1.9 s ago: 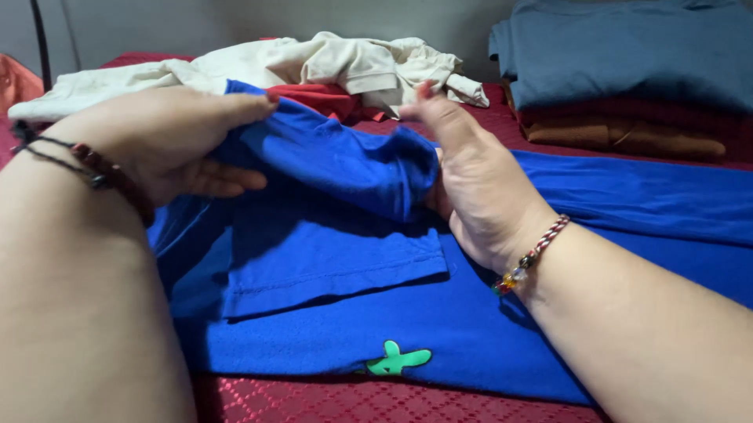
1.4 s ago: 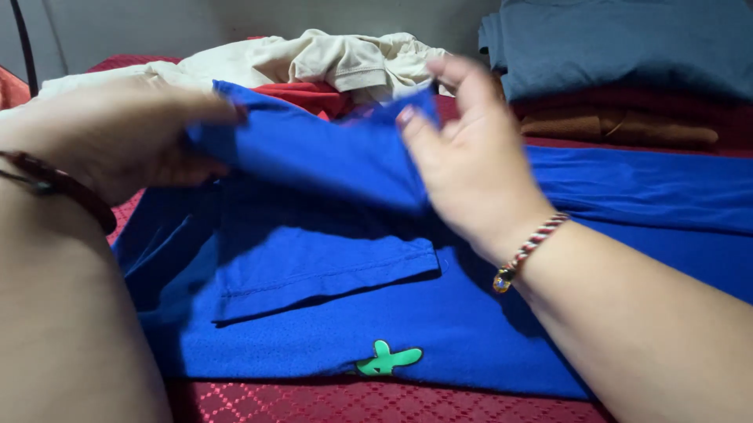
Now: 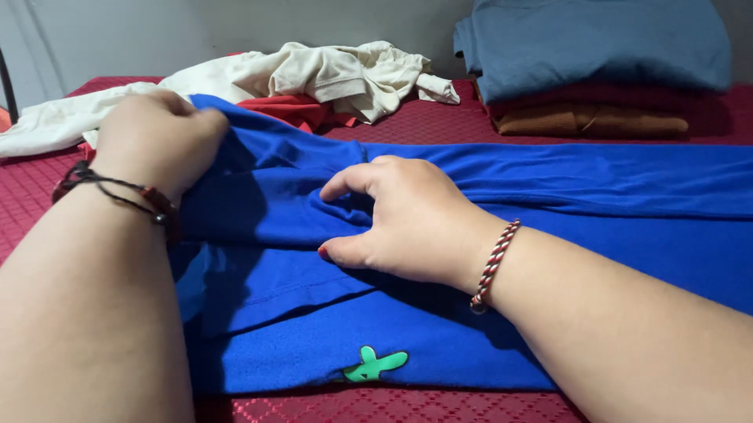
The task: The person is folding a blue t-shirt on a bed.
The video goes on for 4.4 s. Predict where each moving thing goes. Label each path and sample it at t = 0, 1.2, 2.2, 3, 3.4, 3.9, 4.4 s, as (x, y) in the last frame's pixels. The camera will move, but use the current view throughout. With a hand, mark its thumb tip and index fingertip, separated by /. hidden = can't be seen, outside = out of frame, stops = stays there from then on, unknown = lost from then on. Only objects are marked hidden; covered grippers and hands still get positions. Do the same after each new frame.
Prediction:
left hand: (212, 119)/(193, 129) (241, 111)/(223, 149) (255, 157)/(240, 159) (207, 84)/(184, 78) (306, 152)/(256, 161) (280, 152)/(254, 142) (230, 124)/(177, 116)
right hand: (329, 255)/(329, 198) (345, 233)/(333, 216) (343, 221)/(346, 211) (346, 242)/(327, 215) (364, 223)/(341, 207) (364, 227)/(347, 210) (360, 196)/(364, 186)

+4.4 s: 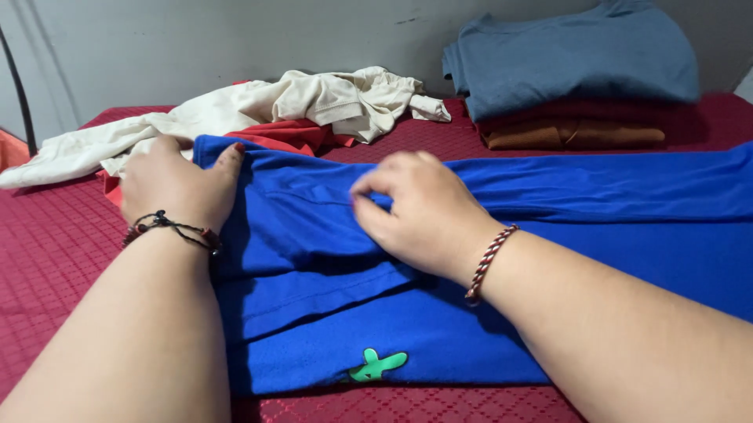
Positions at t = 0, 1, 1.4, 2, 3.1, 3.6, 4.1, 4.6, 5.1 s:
royal blue t-shirt with green print: (459, 247) (429, 236) (429, 234) (443, 246) (442, 241) (418, 236) stops
left hand: (235, 152)/(187, 147) (196, 123)/(173, 141) (232, 82)/(217, 79) (438, 221)/(430, 184) (443, 185)/(423, 202) (548, 210)/(555, 186) (574, 209)/(557, 186) (570, 213)/(551, 195) (571, 213)/(517, 182)
right hand: (355, 214)/(360, 204) (490, 159)/(494, 160) (494, 155)/(508, 153) (535, 220)/(534, 201) (654, 175)/(631, 165) (648, 186)/(632, 188) (680, 164)/(705, 149) (688, 152)/(702, 160) (666, 175)/(677, 159)

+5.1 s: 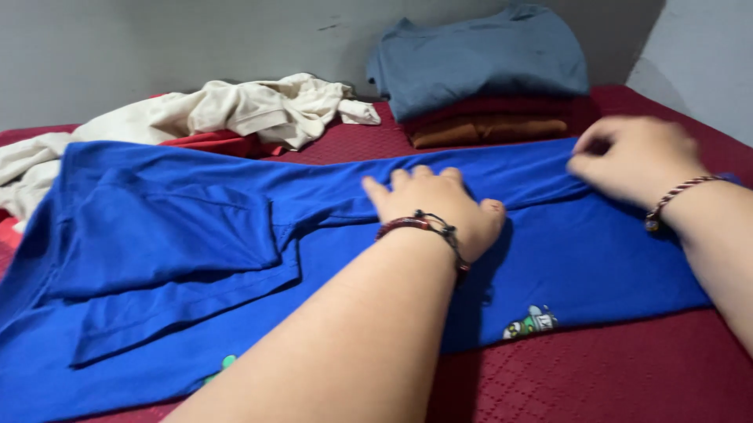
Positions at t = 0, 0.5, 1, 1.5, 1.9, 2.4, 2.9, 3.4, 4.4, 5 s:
royal blue t-shirt with green print: (365, 241) (370, 242) (372, 247) (385, 235) (373, 238) (362, 240) (364, 241) (366, 241) (367, 239) (359, 239)
left hand: (491, 203)/(445, 178) (402, 168)/(366, 161) (311, 186)/(302, 176) (303, 142)/(304, 135) (308, 157)/(305, 149) (97, 183)/(80, 169) (69, 112)/(45, 129) (80, 127)/(59, 144) (123, 170)/(131, 156) (125, 165)/(95, 159)
right hand: (581, 161)/(589, 146) (638, 168)/(618, 160) (541, 168)/(552, 144) (529, 153)/(534, 126) (366, 203)/(376, 168) (366, 207)/(383, 167) (371, 209)/(386, 171) (373, 207)/(387, 172) (349, 198)/(347, 177) (251, 249)/(244, 231)

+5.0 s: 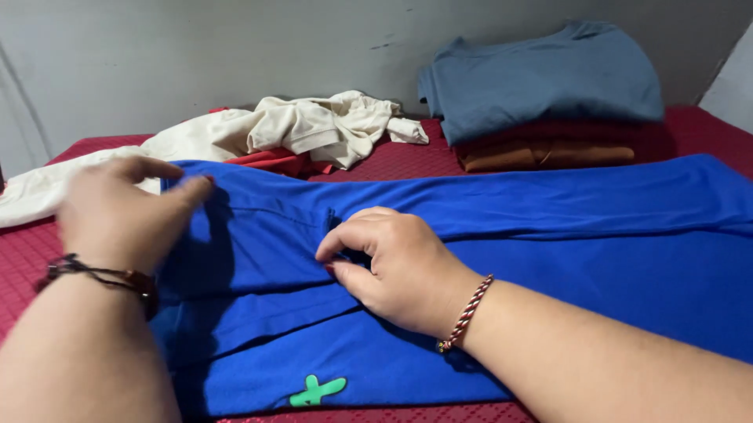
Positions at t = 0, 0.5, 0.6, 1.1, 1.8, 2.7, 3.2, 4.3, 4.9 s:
left hand: (208, 181)/(178, 174) (236, 161)/(211, 162) (246, 174)/(217, 174) (206, 163)/(219, 179) (228, 185)/(239, 201) (212, 198)/(228, 181) (200, 209)/(206, 229) (199, 201)/(164, 219) (201, 173)/(168, 182)
right hand: (332, 272)/(324, 253) (362, 230)/(347, 215) (354, 234)/(341, 218) (348, 247)/(332, 235) (343, 243)/(319, 216) (353, 248)/(324, 233) (336, 248)/(327, 203) (342, 242)/(331, 216) (339, 270)/(323, 242)

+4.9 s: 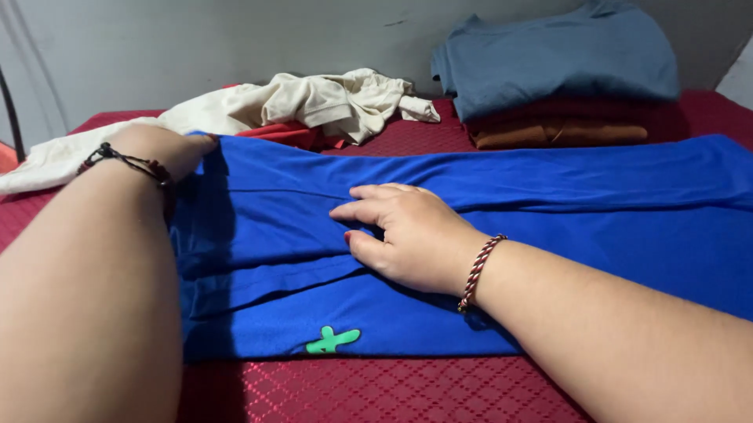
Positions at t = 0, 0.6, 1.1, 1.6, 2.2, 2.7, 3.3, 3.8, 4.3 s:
left hand: (217, 143)/(184, 152) (165, 91)/(145, 107) (171, 154)/(208, 126) (197, 148)/(188, 125) (396, 179)/(408, 173) (419, 187)/(422, 173) (472, 194)/(481, 176) (500, 204)/(480, 174) (505, 194)/(479, 173)
right hand: (353, 239)/(338, 212) (353, 234)/(339, 205) (388, 215)/(385, 198) (390, 212)/(392, 200) (413, 217)/(411, 195) (462, 208)/(461, 205) (494, 210)/(502, 210) (518, 212)/(523, 210) (539, 191)/(534, 189)

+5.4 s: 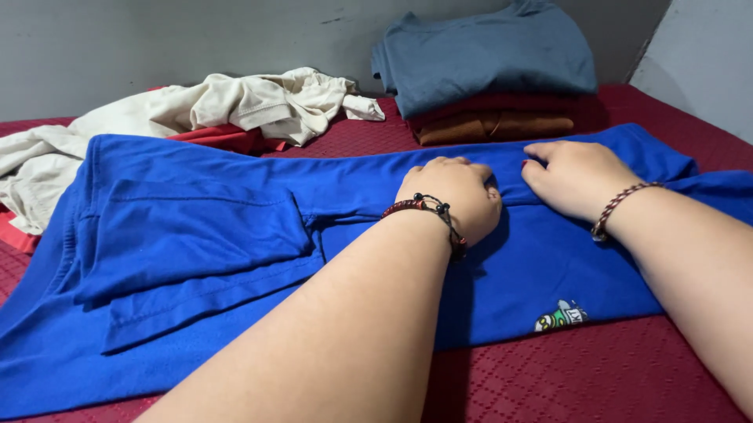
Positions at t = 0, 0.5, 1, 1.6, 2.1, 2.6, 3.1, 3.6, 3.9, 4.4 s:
royal blue t-shirt with green print: (382, 235) (382, 233) (382, 237) (376, 234) (379, 227) (413, 222) (415, 220) (411, 218) (407, 227) (402, 228)
left hand: (493, 186)/(484, 173) (502, 202)/(476, 192) (510, 214)/(483, 182) (520, 225)/(499, 185) (514, 220)/(467, 171) (507, 216)/(456, 169) (526, 238)/(455, 163) (518, 228)/(453, 167) (495, 193)/(476, 160) (490, 217)/(489, 187)
right hand: (528, 165)/(535, 148) (614, 156)/(626, 137) (623, 144)/(643, 145) (648, 116)/(646, 120) (516, 172)/(529, 145) (549, 180)/(578, 150) (567, 176)/(596, 150) (664, 160)/(664, 162) (689, 164)/(701, 165) (680, 175)/(721, 157)

